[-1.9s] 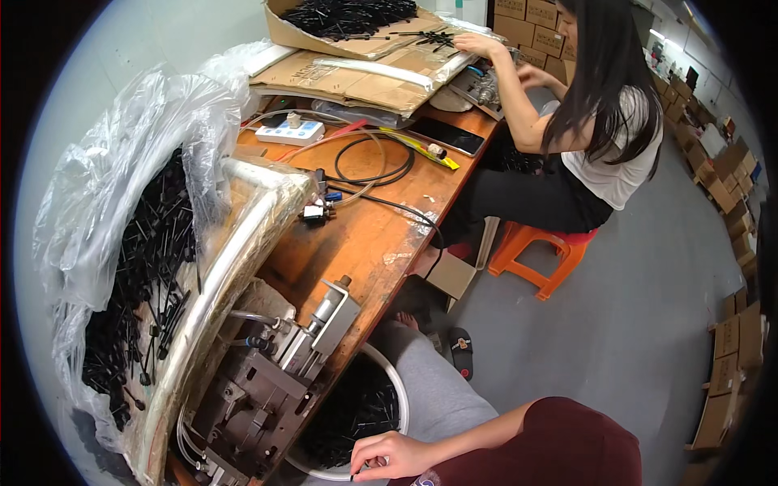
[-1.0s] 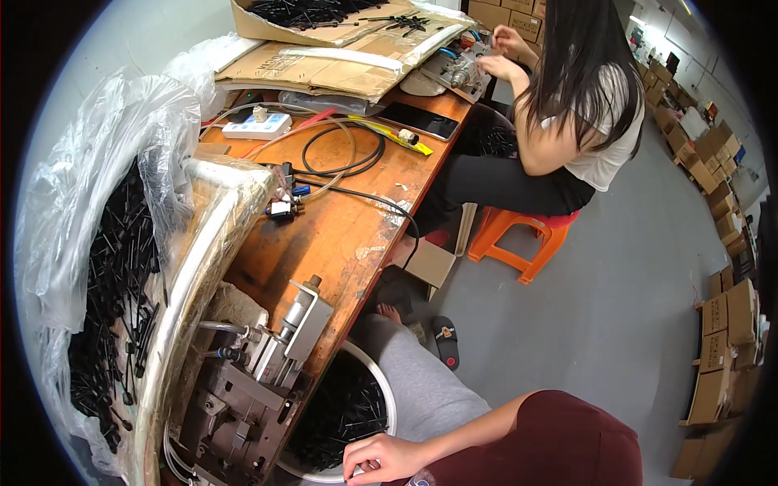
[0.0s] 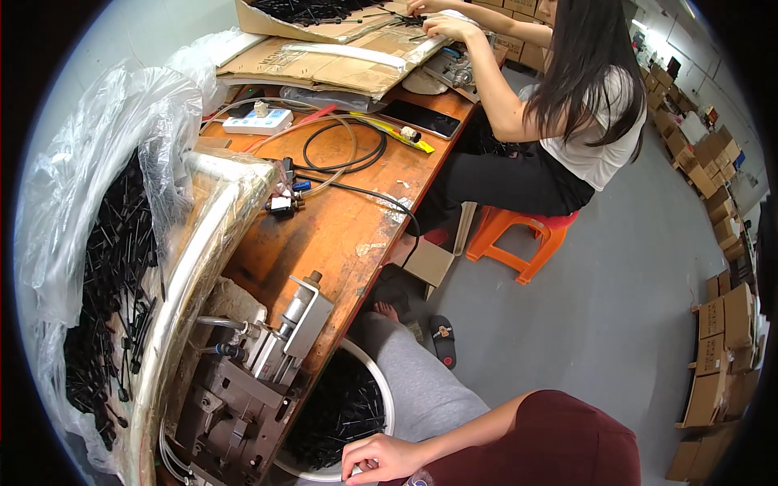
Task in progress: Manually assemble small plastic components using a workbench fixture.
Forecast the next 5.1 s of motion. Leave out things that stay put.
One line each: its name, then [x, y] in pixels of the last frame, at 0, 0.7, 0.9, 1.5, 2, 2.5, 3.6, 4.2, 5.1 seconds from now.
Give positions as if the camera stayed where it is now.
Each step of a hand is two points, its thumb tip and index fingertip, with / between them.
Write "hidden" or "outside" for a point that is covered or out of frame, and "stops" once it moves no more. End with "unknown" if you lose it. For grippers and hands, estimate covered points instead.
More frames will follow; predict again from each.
black plastic applicator wand: hidden hidden hidden [344, 476] outside [310, 476] [311, 482] [296, 461] [241, 421]
left hand: outside outside outside outside outside outside outside outside/[304, 484] [288, 451]/[271, 446]
right hand: [352, 482]/[350, 477] [351, 480]/[350, 476] [353, 479]/[350, 475] [353, 481]/[350, 476] [310, 457]/[307, 458] [280, 440]/[286, 449] [288, 457]/[287, 461] [299, 456]/[294, 456] outside

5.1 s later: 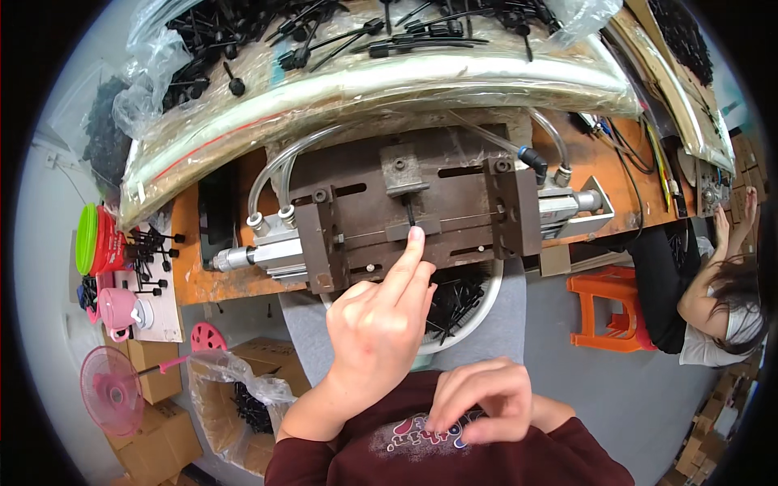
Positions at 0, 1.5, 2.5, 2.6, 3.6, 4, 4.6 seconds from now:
bunch of black plastic applicator wands: hidden [405, 35] [470, 323] [471, 323] [529, 335] [539, 337] [494, 319]
black plastic applicator wand: hidden hidden [423, 288] [425, 289] [410, 229] [409, 223] [413, 239]
left hand: [423, 291]/[421, 273] [427, 368]/[440, 339] [443, 360]/[426, 327] [445, 359]/[428, 327] [426, 295]/[425, 274] [417, 288]/[421, 270] [468, 386]/[470, 357]
right hand: [456, 426]/[441, 414] [443, 44]/[417, 20] [438, 309]/[436, 289] [438, 309]/[438, 290] [478, 319]/[496, 304] [483, 328]/[500, 313] [473, 315]/[469, 301]

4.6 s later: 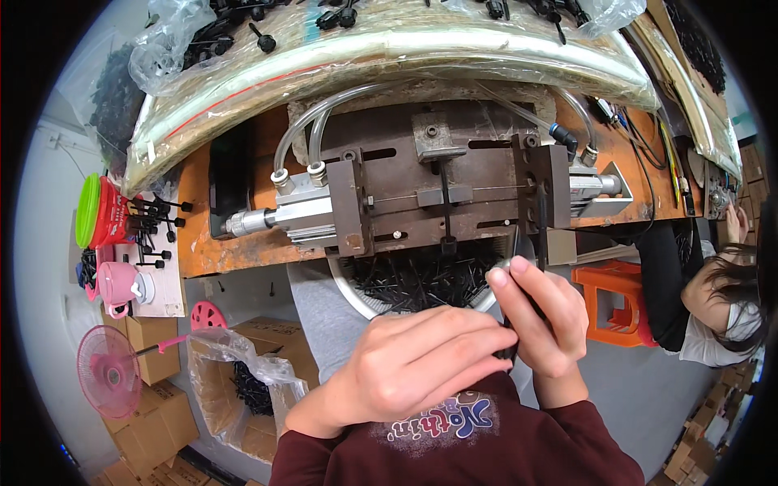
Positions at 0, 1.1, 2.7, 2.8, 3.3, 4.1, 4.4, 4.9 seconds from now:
bunch of black plastic applicator wands: [525, 292] [523, 283] [492, 301] [496, 309] [495, 308] hidden hidden hidden
black plastic applicator wand: hidden [454, 228] [419, 184] [423, 182] [423, 184] hidden hidden hidden
black plastic applicator wand: hidden hidden hidden hidden hidden [500, 253] [466, 272] [466, 285]
left hand: [497, 362]/[504, 329] [446, 287]/[451, 269] [419, 261]/[432, 238] [418, 262]/[432, 237] [424, 256]/[430, 235] [438, 318]/[441, 288] [443, 332]/[447, 299] [443, 336]/[452, 306]
right hand: [503, 288]/[503, 271] [497, 302]/[517, 274] [488, 322]/[488, 272] [483, 335]/[490, 288] [481, 321]/[499, 291] [479, 324]/[496, 305] [463, 335]/[479, 316] [454, 343]/[471, 323]

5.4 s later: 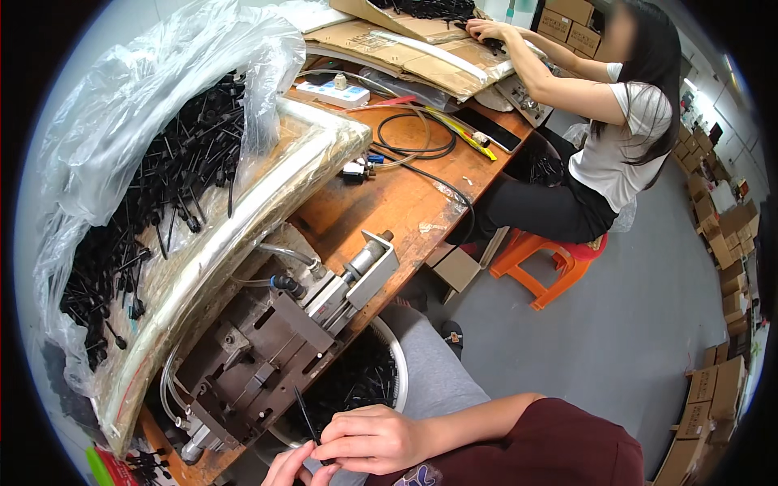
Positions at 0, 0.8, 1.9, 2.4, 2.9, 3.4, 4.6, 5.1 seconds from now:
black plastic applicator wand: [310, 424] [266, 368] hidden hidden hidden hidden hidden hidden
black plastic applicator wand: hidden [335, 427] [337, 431] [339, 437] [327, 440] [318, 445] [338, 452] [348, 441]
left hand: [329, 460]/[307, 441] [307, 408]/[291, 399] [364, 467]/[342, 451] [368, 472]/[352, 458] [362, 461]/[336, 450] [327, 454]/[308, 447] [355, 473]/[347, 463] [363, 466]/[356, 457]
right hand: [338, 462]/[320, 450] [351, 432]/[330, 419] [328, 389]/[318, 396] [325, 386]/[319, 395] [335, 377]/[328, 384] [319, 389]/[315, 387] [325, 401]/[321, 413] [334, 395]/[330, 407]

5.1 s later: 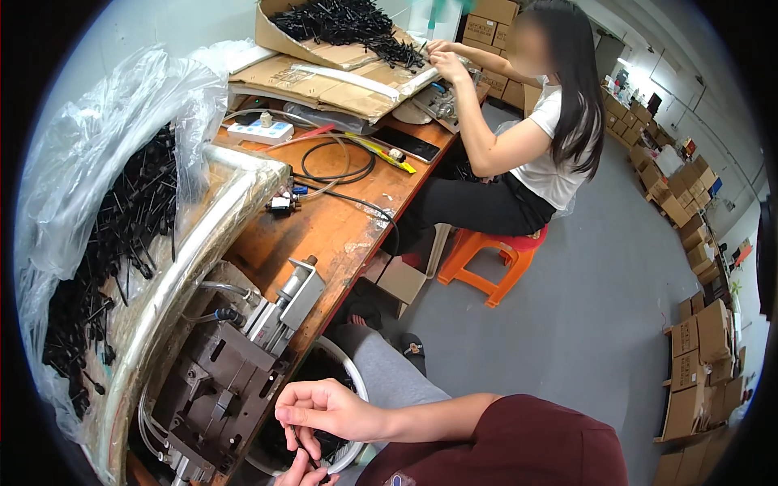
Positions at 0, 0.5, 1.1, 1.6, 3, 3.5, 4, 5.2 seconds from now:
black plastic applicator wand: [306, 452] [303, 437] [292, 442] [290, 442] [224, 395] [267, 417] [277, 430] [228, 399]
left hand: [328, 475]/[317, 466] [338, 478]/[320, 466] [325, 476]/[308, 467] [329, 476]/[309, 468] [266, 426]/[250, 418] [300, 456]/[282, 446] [319, 465]/[296, 455] [274, 431]/[256, 426]
right hand: [282, 409]/[282, 422] [283, 407]/[282, 416] [265, 409]/[267, 419] [266, 423]/[265, 427] [305, 437]/[299, 436] [276, 410]/[264, 408] [264, 417]/[259, 422] [287, 409]/[268, 391]

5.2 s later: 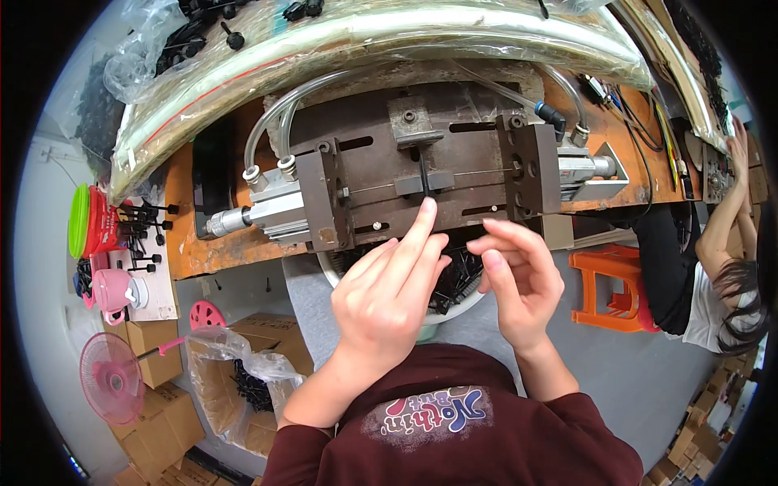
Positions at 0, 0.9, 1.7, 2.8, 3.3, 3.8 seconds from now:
black plastic applicator wand: hidden hidden hidden [504, 72] [443, 206] [426, 179]
left hand: [438, 261]/[432, 241] [441, 255]/[436, 238] [442, 322]/[443, 309] [447, 294]/[428, 218] [440, 287]/[444, 253] [437, 256]/[437, 234]
right hand: [486, 257]/[488, 223] outside outside [551, 0]/outside outside outside

